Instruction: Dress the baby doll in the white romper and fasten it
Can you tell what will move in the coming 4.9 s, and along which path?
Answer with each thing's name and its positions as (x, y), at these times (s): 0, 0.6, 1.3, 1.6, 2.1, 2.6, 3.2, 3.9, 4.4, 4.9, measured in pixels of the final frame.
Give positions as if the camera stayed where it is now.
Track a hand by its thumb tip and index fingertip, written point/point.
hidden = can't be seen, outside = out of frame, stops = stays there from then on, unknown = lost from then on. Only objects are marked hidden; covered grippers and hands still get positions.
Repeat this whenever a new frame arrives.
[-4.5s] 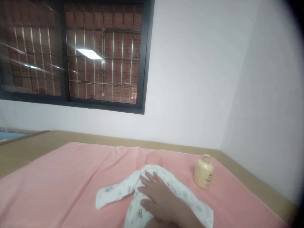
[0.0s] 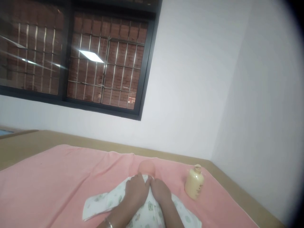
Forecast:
white patterned baby romper: (149, 210) (146, 213) (144, 216) (149, 219) (144, 220) (143, 219) (143, 220) (143, 220) (145, 221) (145, 222)
left hand: (149, 176)/(142, 180) (147, 177)/(141, 183) (145, 177)/(140, 183) (149, 189)/(143, 190) (149, 185)/(143, 186) (151, 185)/(146, 187) (151, 186)/(144, 182) (146, 180)/(143, 184) (149, 184)/(143, 184) (152, 183)/(143, 199)
right hand: (151, 175)/(152, 185) (152, 181)/(151, 190) (151, 183)/(152, 191) (151, 179)/(152, 186) (150, 179)/(153, 190) (153, 178)/(154, 192) (155, 182)/(156, 192) (156, 184)/(155, 195) (156, 189)/(155, 193) (156, 182)/(154, 188)

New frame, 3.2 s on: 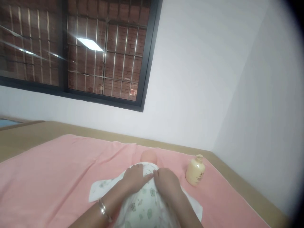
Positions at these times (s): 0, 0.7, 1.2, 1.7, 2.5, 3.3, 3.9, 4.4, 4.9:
white patterned baby romper: (145, 201) (146, 201) (147, 202) (147, 203) (145, 202) (145, 201) (145, 202) (147, 203) (153, 203)
left hand: (152, 173)/(146, 169) (148, 167)/(145, 171) (151, 171)/(145, 171) (153, 170)/(145, 184) (149, 168)/(147, 176) (150, 169)/(146, 171) (145, 168)/(145, 171) (147, 171)/(145, 173) (147, 180)/(147, 176)
right hand: (156, 169)/(157, 178) (158, 171)/(156, 180) (157, 175)/(156, 179) (157, 170)/(156, 175) (153, 169)/(154, 179) (156, 171)/(155, 180) (155, 173)/(155, 179) (155, 170)/(156, 176) (156, 168)/(156, 175)

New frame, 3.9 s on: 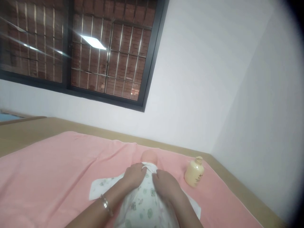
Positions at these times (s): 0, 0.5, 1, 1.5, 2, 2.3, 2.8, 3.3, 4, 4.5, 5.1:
white patterned baby romper: (145, 199) (147, 201) (153, 201) (148, 201) (144, 198) (145, 199) (145, 200) (146, 200) (146, 202) stops
left hand: (145, 166)/(145, 169) (147, 170)/(145, 172) (147, 178)/(147, 174) (148, 172)/(145, 170) (147, 165)/(143, 170) stops
right hand: (155, 172)/(155, 178) (156, 170)/(156, 176) (156, 167)/(155, 174) (155, 167)/(155, 172) (153, 169)/(155, 172) (155, 166)/(157, 170) (157, 165)/(157, 172) stops

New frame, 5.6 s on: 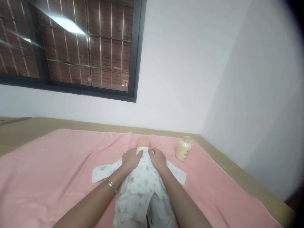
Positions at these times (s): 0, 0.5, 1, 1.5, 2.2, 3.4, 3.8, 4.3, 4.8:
left hand: (141, 150)/(139, 154) (142, 150)/(138, 154) (142, 150)/(139, 154) (141, 150)/(139, 154) (143, 153)/(140, 153) (140, 152)/(138, 151) (142, 155)/(139, 151) (144, 157)/(139, 153) (143, 154)/(139, 153)
right hand: (150, 149)/(151, 154) (150, 149)/(151, 154) (150, 149)/(151, 155) (150, 149)/(151, 155) (147, 151)/(149, 158) (148, 155)/(150, 162) (147, 153)/(151, 160) (149, 150)/(149, 153) (149, 152)/(150, 157)

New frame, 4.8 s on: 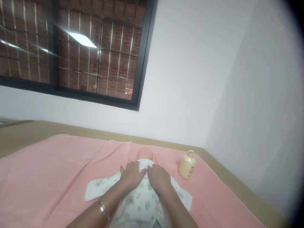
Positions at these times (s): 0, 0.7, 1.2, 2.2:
right hand: (151, 166)/(152, 172) (151, 164)/(153, 168) (147, 171)/(151, 169) (150, 168)/(150, 168)

